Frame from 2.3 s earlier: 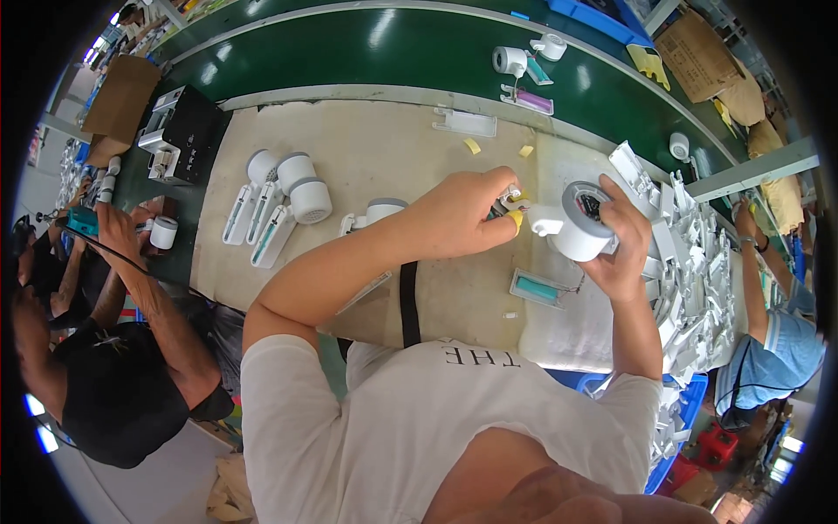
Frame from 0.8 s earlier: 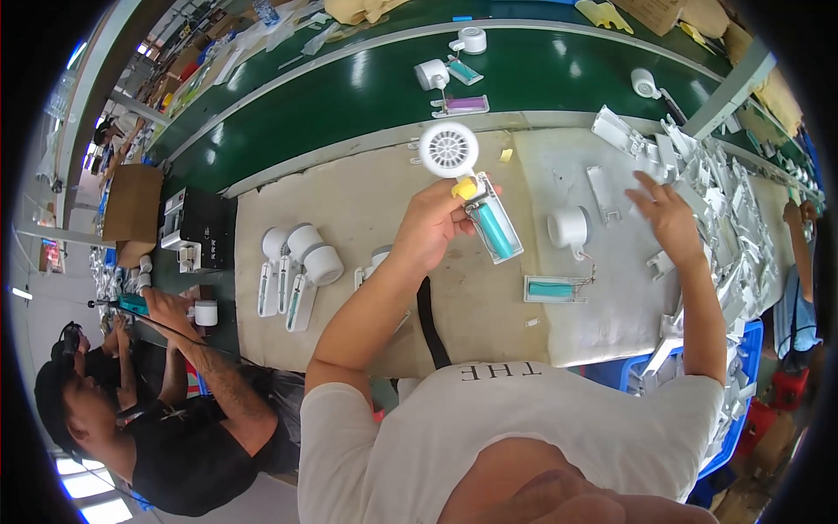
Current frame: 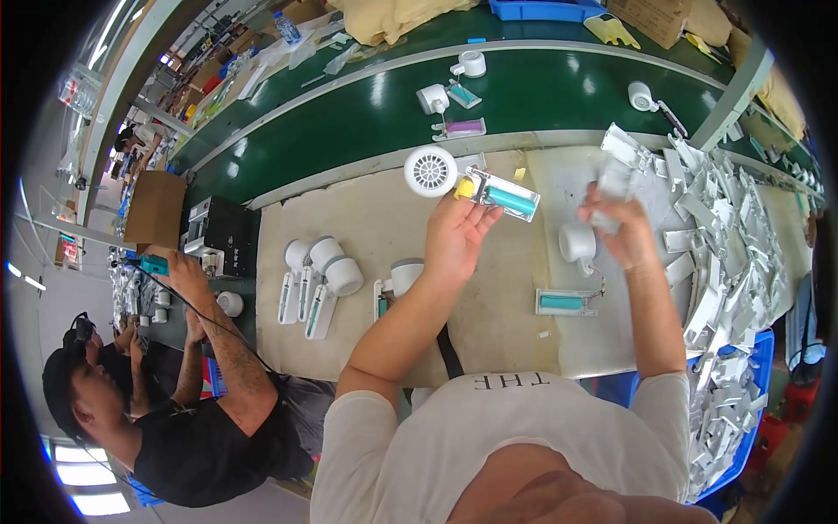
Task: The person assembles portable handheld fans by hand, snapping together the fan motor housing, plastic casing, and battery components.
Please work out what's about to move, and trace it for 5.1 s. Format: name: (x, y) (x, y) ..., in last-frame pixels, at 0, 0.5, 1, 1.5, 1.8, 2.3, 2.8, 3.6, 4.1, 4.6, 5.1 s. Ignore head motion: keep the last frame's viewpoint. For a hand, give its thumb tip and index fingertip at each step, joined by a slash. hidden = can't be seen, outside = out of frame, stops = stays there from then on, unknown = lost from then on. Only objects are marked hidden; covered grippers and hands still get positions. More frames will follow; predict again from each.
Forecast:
white handheld fan with teal battery: (458, 183) (443, 195) (450, 191) (434, 195) (431, 202) (424, 209) (342, 209) (269, 260) (224, 303) stops
white handheld fan with teal battery: (467, 75) (467, 75) (467, 75) (467, 75) (467, 75) (467, 75) (467, 75) (406, 88) (406, 181) (478, 233) (493, 236)
white plastic handle cover: (611, 191) (497, 202) (532, 171) (481, 200) (481, 201) (477, 202) (445, 212) (301, 275) (256, 298) hidden hidden
left hand: (461, 188)/(473, 173) (461, 198)/(462, 174) (463, 200)/(469, 182) (447, 201)/(460, 182) (456, 206)/(454, 186) (455, 202)/(442, 187) (395, 211)/(385, 175) (273, 275)/(259, 259) (377, 171)/(394, 157) (445, 205)/(471, 203) (471, 250)/(465, 235)
right hand: (606, 196)/(595, 180) (494, 212)/(497, 182) (519, 192)/(527, 151) (490, 224)/(480, 169) (486, 224)/(478, 170) (470, 228)/(460, 171) (462, 220)/(477, 215) (409, 119)/(423, 102) (435, 212)/(439, 173) (521, 249)/(514, 178) (553, 213)/(520, 189)

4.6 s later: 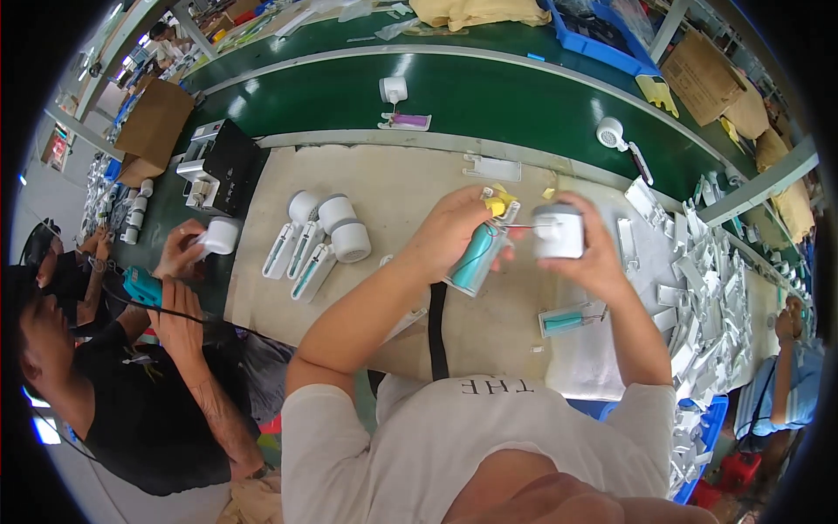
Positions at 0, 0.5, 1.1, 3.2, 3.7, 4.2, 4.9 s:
white handheld fan with teal battery: (524, 236) (538, 244) (550, 276) (472, 184) (456, 193) (430, 180) (266, 206)
white handheld fan with purple battery: (398, 105) (398, 105) (398, 105) (398, 105) (398, 105) (398, 105) (321, 108)
white plastic handle cover: hidden hidden hidden (567, 194) (508, 212) (495, 198) (315, 231)
left hand: (498, 200)/(519, 205) (502, 251)/(497, 234) (501, 296)/(499, 284) (471, 192)/(488, 177) (472, 199)/(466, 174) (459, 191)/(446, 156) (259, 227)/(253, 220)
right hand: (544, 263)/(559, 196) (585, 239)/(576, 209) (545, 295)/(532, 246) (540, 210)/(566, 176) (515, 238)/(517, 183) (516, 216)/(512, 203) (331, 129)/(334, 117)

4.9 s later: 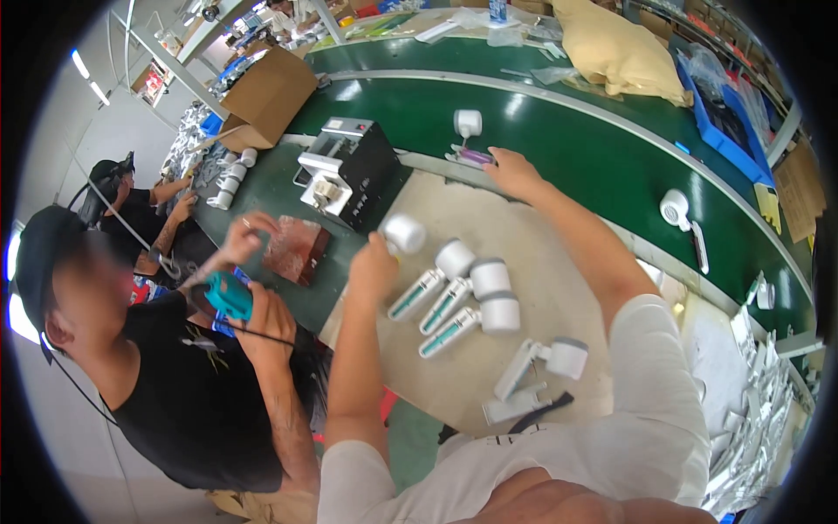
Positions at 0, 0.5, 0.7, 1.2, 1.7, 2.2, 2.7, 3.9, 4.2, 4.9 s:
white handheld fan with teal battery: (398, 237) (317, 250) stops
white handheld fan with purple battery: (470, 141) (512, 174) (581, 258) (666, 398) (699, 426) (689, 417) (684, 370) (650, 360) (656, 369) (400, 233)
white handheld fan with purple battery: (682, 220) (682, 220) (682, 220) (682, 220) (682, 220) (682, 220) (682, 220) (682, 220) (682, 220) (600, 174)
white plastic handle cover: (477, 305) (380, 285) (380, 285) hidden hidden hidden hidden hidden hidden hidden
white plastic handle cover: hidden hidden hidden hidden hidden hidden hidden (665, 357) (666, 361) (379, 267)
left hand: (385, 258)/(379, 247) (474, 200)/(486, 197) (546, 226)/(563, 225) (664, 342)/(674, 341) (668, 415)/(672, 401) (644, 409)/(649, 389) (657, 381)/(662, 376) (641, 339)/(640, 306) (650, 354)/(653, 315) (385, 243)/(384, 225)
right hand: (481, 171)/(485, 157) (509, 185)/(517, 198) (558, 287)/(571, 284) (670, 425)/(684, 362) (719, 409)/(727, 408) (685, 429)/(698, 387) (722, 326)/(732, 302) (658, 377)/(689, 345) (670, 385)/(666, 357) (608, 205)/(621, 192)

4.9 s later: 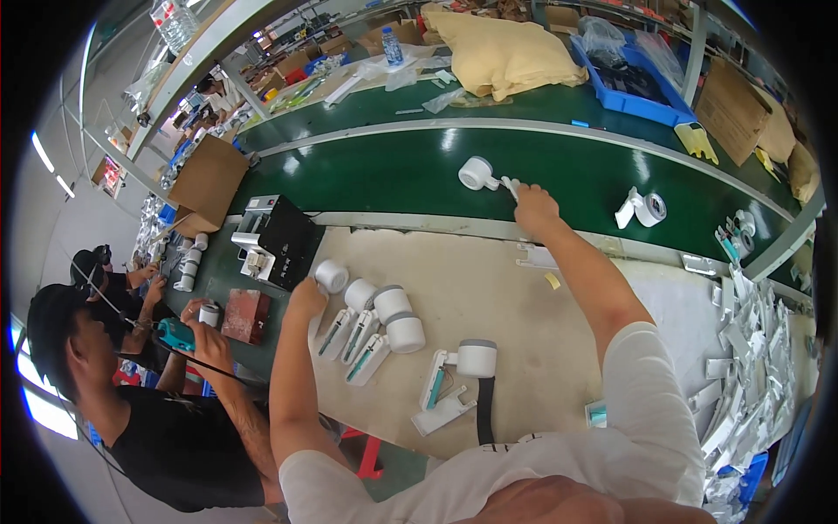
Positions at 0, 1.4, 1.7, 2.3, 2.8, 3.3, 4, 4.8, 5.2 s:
white handheld fan with purple battery: (326, 282) (259, 313) stops
white handheld fan with purple battery: (491, 179) (592, 374) (617, 343) (604, 356) (588, 314) (561, 273) (518, 296) (453, 253) (384, 212)
white handheld fan with teal battery: (640, 208) (640, 208) (640, 208) (640, 208) (640, 208) (640, 208) (640, 208) (640, 208) (545, 189)
white plastic handle cover: hidden hidden hidden hidden hidden (707, 289) (564, 310) (530, 268) (396, 293)
left hand: (315, 293)/(312, 278) (588, 321)/(607, 320) (574, 347)/(578, 336) (561, 376)/(560, 358) (554, 321)/(564, 324) (558, 283)/(567, 269) (536, 295)/(527, 262) (490, 252)/(474, 215) (373, 239)/(365, 219)
right hand: (509, 206)/(521, 189) (599, 401)/(619, 324) (656, 338)/(654, 324) (607, 369)/(593, 328) (727, 297)/(715, 279) (694, 302)/(705, 265) (566, 328)/(575, 282) (550, 281)/(556, 273) (529, 229)/(528, 189)

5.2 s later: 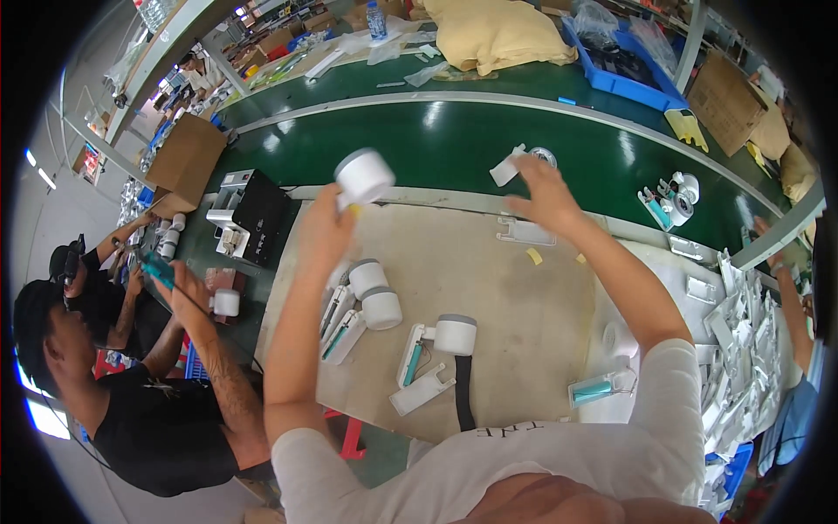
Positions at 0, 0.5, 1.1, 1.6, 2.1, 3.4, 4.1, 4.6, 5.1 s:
white handheld fan with purple battery: (357, 185) (199, 309) stops
white handheld fan with teal battery: (528, 164) (520, 174) (577, 305) (606, 312) (603, 334) (547, 251) (525, 246) (514, 253) (503, 250)
white plastic handle cover: (369, 270) (290, 287) (290, 287) hidden hidden hidden hidden hidden hidden
white plastic handle cover: hidden hidden hidden hidden hidden (683, 304) (623, 283) (569, 278) (548, 266)
left hand: (347, 214)/(339, 194) (406, 219)/(406, 193) (544, 265)/(567, 260) (565, 328)/(568, 305) (553, 350)/(550, 329) (541, 257)/(552, 244) (521, 251)/(527, 230) (515, 259)/(513, 231) (510, 253)/(497, 208)
right hand: (510, 204)/(510, 163) (544, 196)/(523, 160) (633, 314)/(604, 254) (647, 300)/(648, 291) (606, 347)/(595, 301) (676, 304)/(683, 284) (620, 291)/(615, 258) (563, 299)/(570, 254) (571, 292)/(561, 275)

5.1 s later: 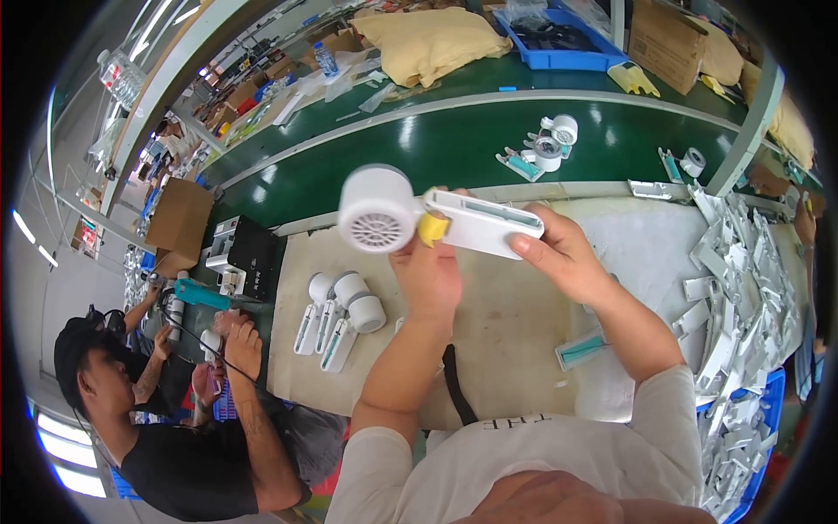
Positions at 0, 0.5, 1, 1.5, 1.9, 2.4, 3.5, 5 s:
white handheld fan with teal battery: (415, 215) (339, 211) (301, 278) stops
white handheld fan with teal battery: (536, 157) (523, 156) (507, 158) (546, 259) (539, 270) (551, 270) (544, 292) (466, 210)
white plastic handle cover: (484, 228) (354, 276) (292, 301) stops
left hand: (439, 222)/(425, 190) (332, 234)/(326, 225) (351, 218)/(355, 203) (491, 226)/(521, 225) (496, 236)/(525, 235) (521, 296)/(529, 253) (516, 324)/(510, 303) (480, 226)/(485, 203)
right hand: (508, 244)/(503, 234) (523, 177)/(505, 155) (538, 180)/(508, 148) (567, 278)/(549, 208) (568, 280)/(568, 218) (588, 267)/(578, 217) (556, 315)/(524, 264) (565, 251)/(554, 205)

